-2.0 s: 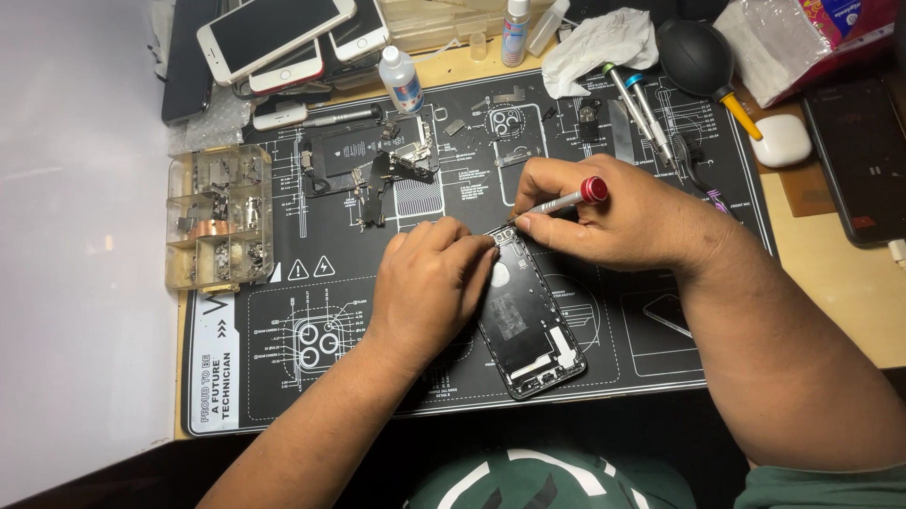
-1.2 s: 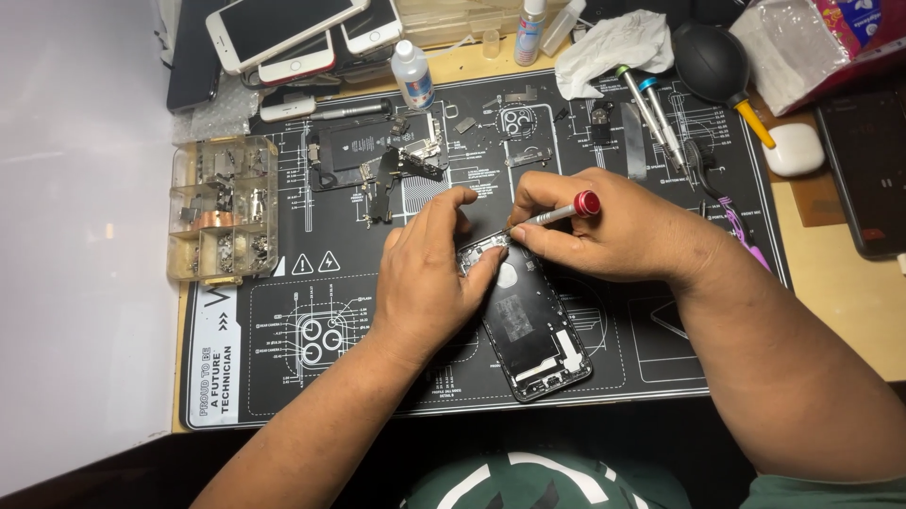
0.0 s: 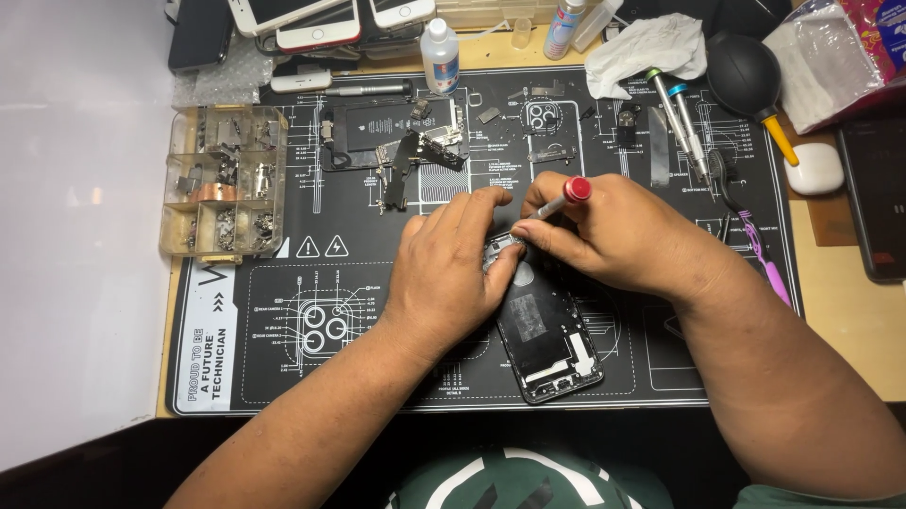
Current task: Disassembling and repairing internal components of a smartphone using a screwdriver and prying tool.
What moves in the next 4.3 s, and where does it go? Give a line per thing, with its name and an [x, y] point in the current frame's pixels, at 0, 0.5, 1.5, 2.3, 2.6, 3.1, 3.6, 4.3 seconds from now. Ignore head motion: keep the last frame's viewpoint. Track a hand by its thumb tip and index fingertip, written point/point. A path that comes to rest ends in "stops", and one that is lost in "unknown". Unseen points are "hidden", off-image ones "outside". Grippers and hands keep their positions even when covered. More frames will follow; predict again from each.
silver screwdriver with red cap: [551, 208] [529, 211] [526, 198] stops
left hand: [517, 249]/[507, 195] [509, 249]/[498, 178] [511, 251]/[487, 148] [518, 254]/[492, 155] stops
right hand: [527, 227]/[538, 223] [506, 232]/[491, 196] [513, 206]/[502, 158] [516, 198]/[510, 152] [527, 191]/[518, 141] [519, 197]/[511, 149] stops

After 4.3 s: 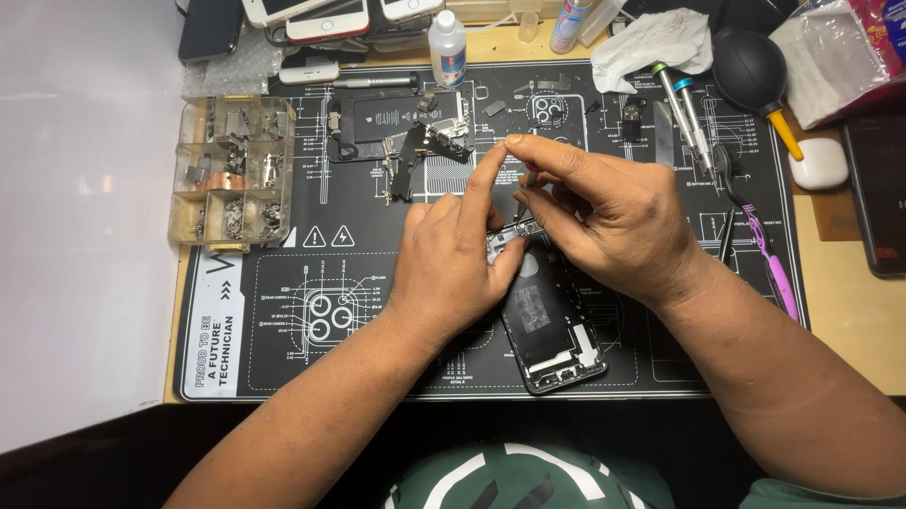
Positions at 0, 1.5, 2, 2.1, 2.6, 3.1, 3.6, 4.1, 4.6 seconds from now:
silver screwdriver with red cap: [531, 184] [619, 133] [610, 147] [614, 142] [634, 127] [557, 172] [560, 157] [592, 143] [578, 153]
opened black phone housing: [539, 305] [554, 301] [549, 299] [549, 299] [568, 303] [564, 278] stops
left hand: [521, 245]/[499, 148] [526, 240]/[509, 243] [501, 238]/[497, 224] [492, 233]/[495, 224] [503, 246]/[501, 228] [491, 236]/[491, 223] [484, 221]/[480, 218] [482, 206]/[474, 174] [487, 197]/[492, 190]
right hand: [524, 188]/[515, 141] [605, 137]/[663, 40] [596, 143]/[599, 151] [611, 129]/[610, 138] [584, 141]/[591, 127] [532, 170]/[523, 155] [537, 162]/[525, 153] [547, 153]/[534, 145] [550, 164]/[531, 163]

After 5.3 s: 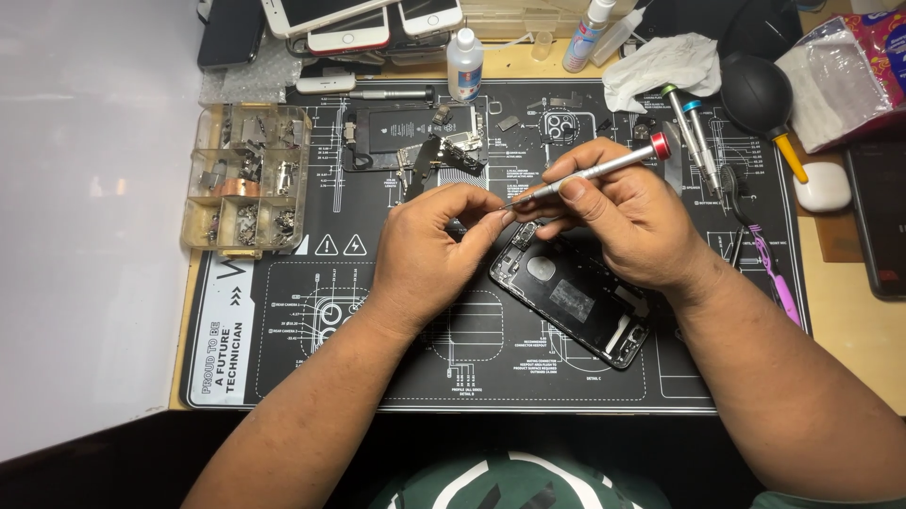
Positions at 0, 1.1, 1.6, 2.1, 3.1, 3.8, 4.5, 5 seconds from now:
silver screwdriver with red cap: [592, 171] [610, 259] [590, 275] stops
left hand: [502, 212]/[504, 209] [497, 241]/[499, 235] [499, 246]/[505, 239] [500, 247]/[504, 238] [503, 245]/[508, 234] [511, 250]/[513, 241] [510, 250]/[511, 243] [505, 246]/[502, 243]
right hand: [566, 183]/[546, 181] [621, 272]/[618, 251] [579, 274]/[577, 262] [574, 270]/[569, 261] [577, 268]/[573, 259] [579, 273]/[574, 266] [579, 273]/[574, 265] [580, 267]/[576, 259]

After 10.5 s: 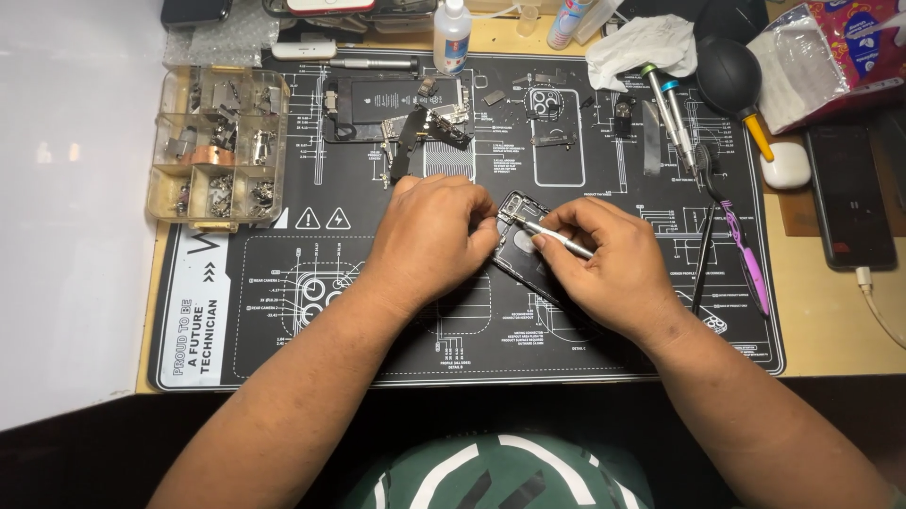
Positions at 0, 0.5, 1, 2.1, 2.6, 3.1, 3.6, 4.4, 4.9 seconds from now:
silver screwdriver with red cap: [572, 245] [573, 244] [578, 243] [565, 167] [565, 190] [566, 194] stops
left hand: [489, 217]/[487, 222] [491, 220]/[489, 224] [491, 218]/[488, 223] [493, 212]/[484, 213] [483, 181]/[477, 148] [483, 170]/[482, 166] [482, 170]/[480, 168] [480, 174]/[479, 169] [482, 181]/[477, 175]
right hand: [545, 239]/[545, 230] [545, 227]/[542, 229] [548, 228]/[544, 226] [539, 164]/[543, 154] [548, 187]/[550, 183] [549, 192]/[550, 188] stops

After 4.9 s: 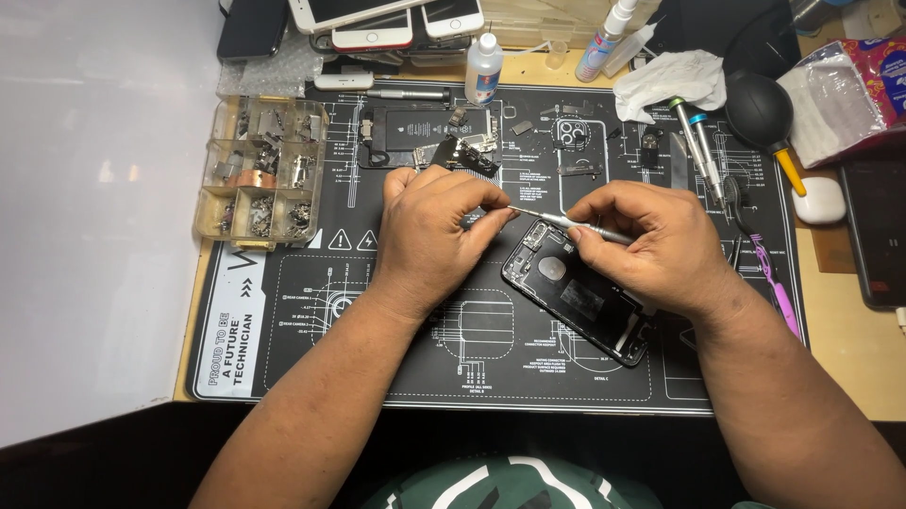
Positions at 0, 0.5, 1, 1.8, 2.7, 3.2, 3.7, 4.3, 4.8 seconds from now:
silver screwdriver with red cap: [590, 229] [611, 182] [621, 167] [611, 178] [625, 174] [618, 179] [615, 187] [635, 188] [662, 163]
left hand: [510, 209]/[506, 204] [512, 215]/[508, 212] [526, 189]/[522, 197] [518, 198]/[515, 194] [503, 152]/[501, 150] [530, 249]/[553, 216] [528, 250]/[556, 201] [529, 247]/[547, 205] [531, 247]/[550, 211]
right hand: [578, 229]/[575, 219] [621, 182]/[616, 161] [639, 168]/[614, 154] [609, 199]/[588, 183] [628, 191]/[608, 166] [622, 208]/[600, 192] [612, 215]/[591, 198] [652, 182]/[626, 163] [642, 169]/[647, 156]

